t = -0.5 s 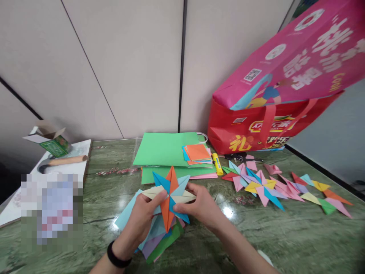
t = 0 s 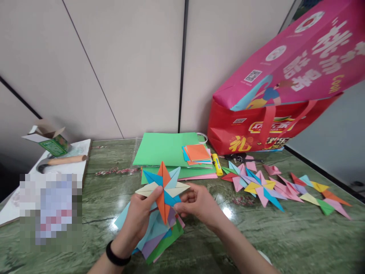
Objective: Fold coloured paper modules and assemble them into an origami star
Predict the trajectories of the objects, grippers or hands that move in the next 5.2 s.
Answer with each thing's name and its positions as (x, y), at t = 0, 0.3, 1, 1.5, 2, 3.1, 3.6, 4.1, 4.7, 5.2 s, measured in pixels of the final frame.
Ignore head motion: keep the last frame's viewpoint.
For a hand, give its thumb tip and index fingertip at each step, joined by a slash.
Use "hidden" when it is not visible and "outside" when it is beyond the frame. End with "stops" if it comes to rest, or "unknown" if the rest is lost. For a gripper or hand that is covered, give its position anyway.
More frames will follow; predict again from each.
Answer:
multicoloured layered origami star: (164, 190) (163, 191) (163, 191) (169, 197) (184, 177) (164, 186) (173, 191) (177, 202) (178, 203) (175, 210)
left hand: (165, 187)/(165, 188) (165, 187)/(164, 188) (167, 190)/(165, 190) (172, 196)/(171, 195) (154, 181)/(157, 186) (163, 190)/(164, 180) (172, 196)/(173, 188) (170, 208)/(177, 196) (166, 210)/(178, 199) (170, 226)/(181, 213)
right hand: (173, 209)/(174, 194) (172, 208)/(175, 198) (171, 209)/(174, 199) (176, 197)/(176, 192) (187, 181)/(188, 178) (180, 198)/(171, 195) (179, 190)/(185, 173) (181, 200)/(184, 178) (182, 199)/(183, 177) (179, 206)/(177, 181)

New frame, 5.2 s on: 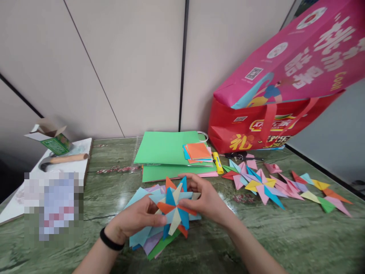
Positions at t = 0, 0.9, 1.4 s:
multicoloured layered origami star: (176, 207) (171, 196) (174, 196)
left hand: (171, 222)/(182, 209) (176, 202)/(179, 204) (180, 212)/(179, 214)
right hand: (180, 203)/(178, 178) (183, 191)/(176, 184) (187, 190)/(181, 196)

